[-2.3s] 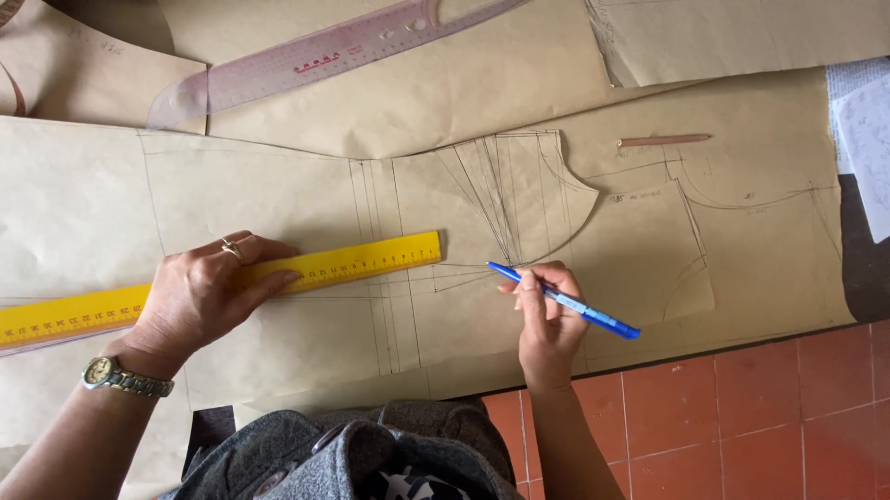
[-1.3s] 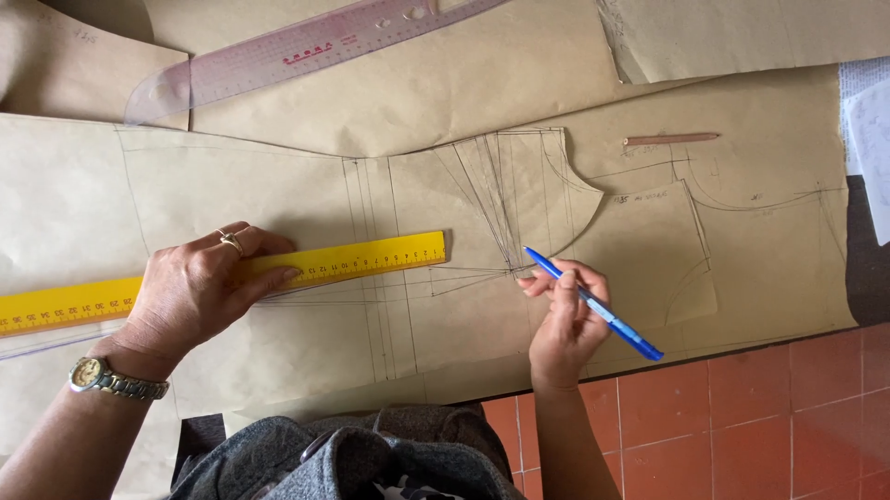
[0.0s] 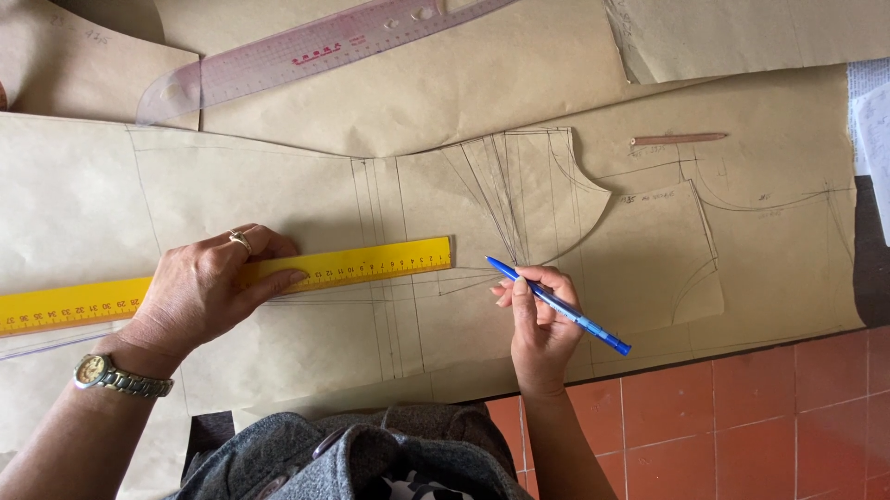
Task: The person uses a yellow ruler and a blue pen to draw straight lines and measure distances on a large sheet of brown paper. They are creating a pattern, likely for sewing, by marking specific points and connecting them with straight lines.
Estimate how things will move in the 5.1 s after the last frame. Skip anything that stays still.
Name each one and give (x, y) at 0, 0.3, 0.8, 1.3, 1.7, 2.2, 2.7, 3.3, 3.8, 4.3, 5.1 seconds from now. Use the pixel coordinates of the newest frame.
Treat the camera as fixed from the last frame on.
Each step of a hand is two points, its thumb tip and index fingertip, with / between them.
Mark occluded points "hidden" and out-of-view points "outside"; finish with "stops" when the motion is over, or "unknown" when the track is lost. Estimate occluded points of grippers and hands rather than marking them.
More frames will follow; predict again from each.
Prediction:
blue pen: (559, 306) (539, 306) (524, 302) (523, 300) (526, 302) (525, 303) (527, 302) (526, 302) (527, 302) (528, 301) (536, 307)
right hand: (521, 282)/(520, 275) (508, 285)/(499, 276) (489, 284)/(484, 272) (489, 283)/(484, 272) (492, 284)/(487, 273) (493, 285)/(488, 274) (493, 284)/(488, 275) (494, 286)/(488, 275) (494, 286)/(488, 275) (495, 285)/(489, 274) (503, 289)/(498, 277)

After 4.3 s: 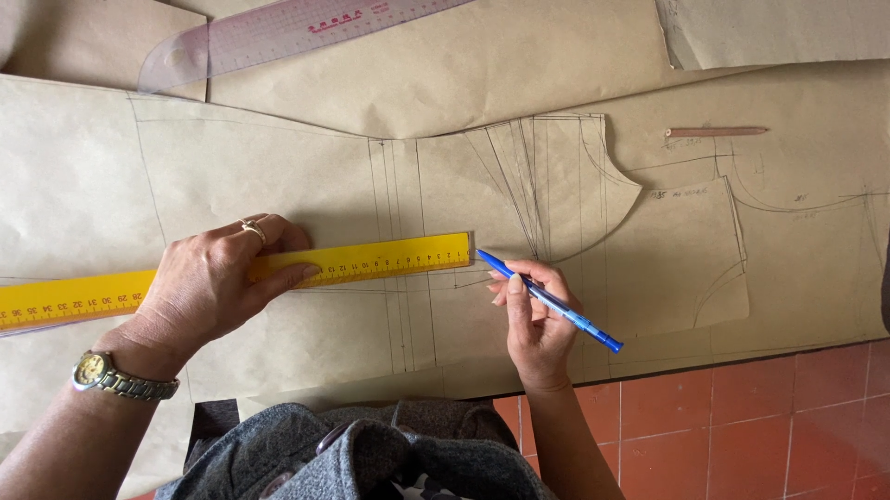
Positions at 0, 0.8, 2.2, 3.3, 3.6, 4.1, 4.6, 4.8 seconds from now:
yellow ruler: (136, 290) (144, 288) (146, 290) (152, 289) (150, 290) (147, 295) (161, 354) (163, 364)
blue pen: (551, 299) (558, 305) (556, 306) (552, 303) (557, 303) (568, 348) (560, 370) (560, 370)
left hand: (306, 269)/(296, 256) (308, 269)/(292, 257) (306, 268)/(291, 258) (308, 268)/(293, 256) (309, 269)/(294, 257) (306, 271)/(296, 259) (314, 334)/(304, 313) (315, 338)/(305, 321)
right hand: (517, 280)/(510, 268) (524, 284)/(519, 271) (519, 284)/(515, 271) (513, 281)/(509, 276) (518, 284)/(511, 279) (528, 325)/(528, 313) (526, 349)/(523, 339) (526, 349)/(524, 338)

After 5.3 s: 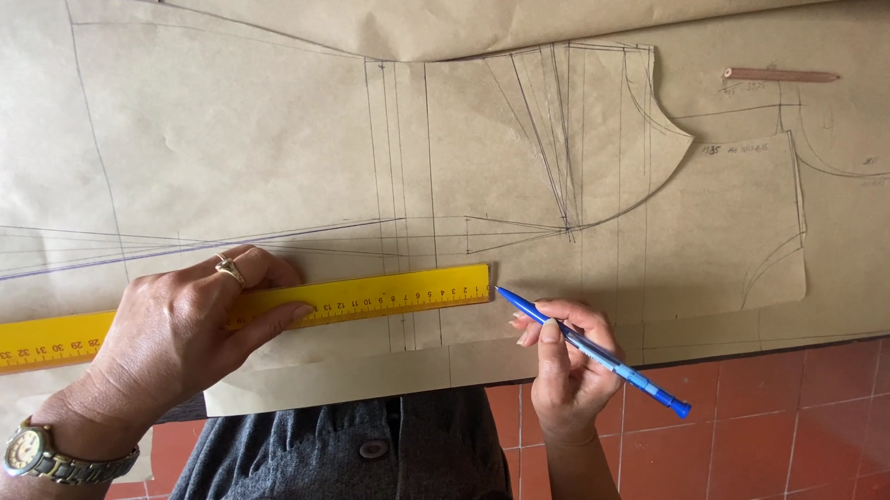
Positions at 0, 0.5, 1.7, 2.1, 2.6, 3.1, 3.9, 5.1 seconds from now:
yellow ruler: (102, 335) (101, 335) (102, 334) (101, 334) (97, 333) outside outside (513, 496)
blue pen: (592, 350) (593, 350) (592, 350) (590, 350) (587, 346) (611, 345) (598, 351) (568, 170)
left hand: (297, 305)/(283, 287) (299, 306)/(282, 288) (299, 307)/(281, 292) (299, 307)/(282, 291) (299, 308)/(281, 288) (141, 233)/(153, 187) (543, 446)/(528, 381) (530, 349)/(498, 334)
right hand: (551, 325)/(546, 312) (551, 324)/(545, 312) (547, 326)/(539, 315) (546, 326)/(537, 316) (543, 320)/(534, 312) (579, 310)/(557, 286) (536, 369)/(559, 357) (520, 210)/(514, 179)

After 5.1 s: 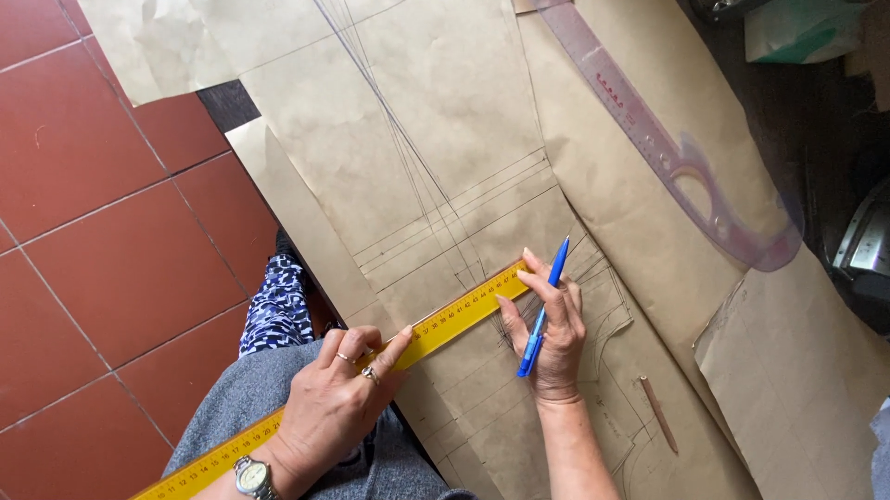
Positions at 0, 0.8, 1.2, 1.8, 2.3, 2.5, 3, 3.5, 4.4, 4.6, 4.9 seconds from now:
yellow ruler: (278, 424) (279, 428) (277, 427) (278, 427) (277, 423) (278, 423) (278, 422) (278, 420) (322, 397) (330, 393) (329, 393)
blue pen: (544, 307) (543, 306) (543, 305) (543, 304) (543, 303) (543, 304) (543, 303) (544, 303) (551, 270) (526, 255) (511, 256)
left hand: (398, 367)/(408, 330) (401, 364)/(409, 329) (399, 364)/(411, 328) (399, 360)/(411, 328) (397, 360)/(410, 326) (400, 358)/(409, 326) (402, 354)/(410, 326) (401, 355)/(411, 325) (480, 358)/(482, 335) stops
right hand: (498, 296)/(521, 276) (497, 297)/(519, 274) (499, 294)/(520, 276) (498, 293)/(519, 275) (499, 292)/(520, 275) (499, 292)/(520, 276) (500, 292)/(519, 274) (501, 291)/(520, 275) (510, 265)/(491, 266) (485, 266)/(483, 272) (473, 271)/(474, 274)

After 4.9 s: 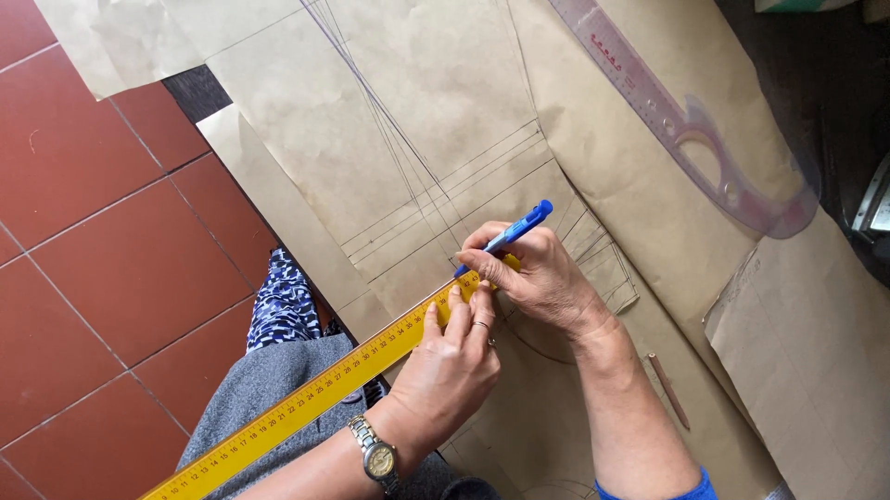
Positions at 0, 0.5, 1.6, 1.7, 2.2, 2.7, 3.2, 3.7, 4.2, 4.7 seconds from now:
yellow ruler: (327, 387) (329, 388) (316, 211) (340, 161) (8, 135) outside (174, 321) (252, 334) (259, 390) (274, 388)
blue pen: (503, 239) (551, 241) (480, 399) (476, 378) (515, 370) (534, 401) (629, 430) (611, 352) (569, 295) (571, 289)
left hand: (477, 346)/(482, 324) (474, 344)/(479, 322) (254, 220)/(229, 118) (292, 201)/(214, 85) outside outside (201, 269)/(195, 241) (306, 314)/(292, 298) (349, 342)/(355, 294) (354, 338)/(363, 292)
right hand: (464, 257)/(466, 260) (503, 246)/(501, 244) (423, 381)/(465, 347) (419, 357)/(465, 322) (489, 342)/(488, 318) (516, 369)/(513, 341) (603, 395)/(596, 362) (593, 329)/(573, 303) (518, 276)/(522, 266) (528, 270)/(519, 260)

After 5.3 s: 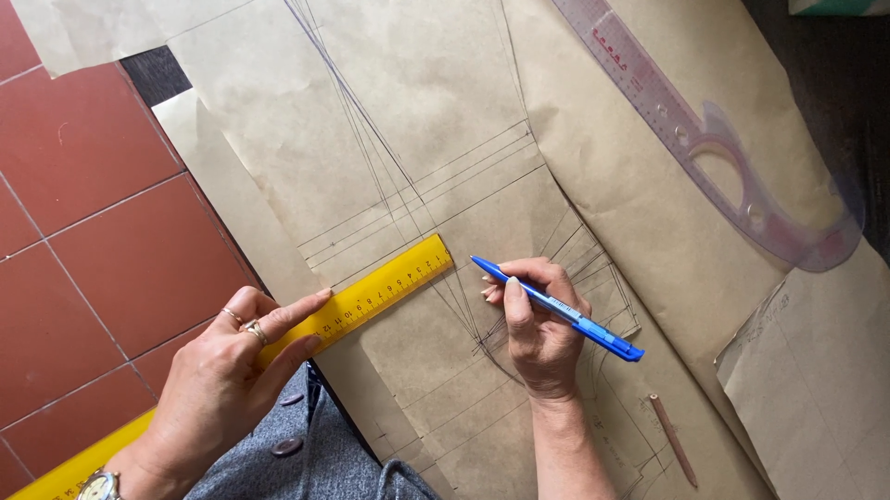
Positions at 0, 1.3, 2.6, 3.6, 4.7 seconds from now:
yellow ruler: (211, 387) (206, 381) (172, 351) stops
blue pen: (556, 307) (549, 301) (523, 253) (526, 265) (521, 262)
left hand: (308, 344)/(322, 294) (301, 333)/(311, 283) (281, 306)/(294, 258) stops
right hand: (512, 280)/(501, 272) (514, 279)/(503, 267) (470, 234)/(463, 222) (477, 247)/(466, 239) (470, 246)/(463, 243)

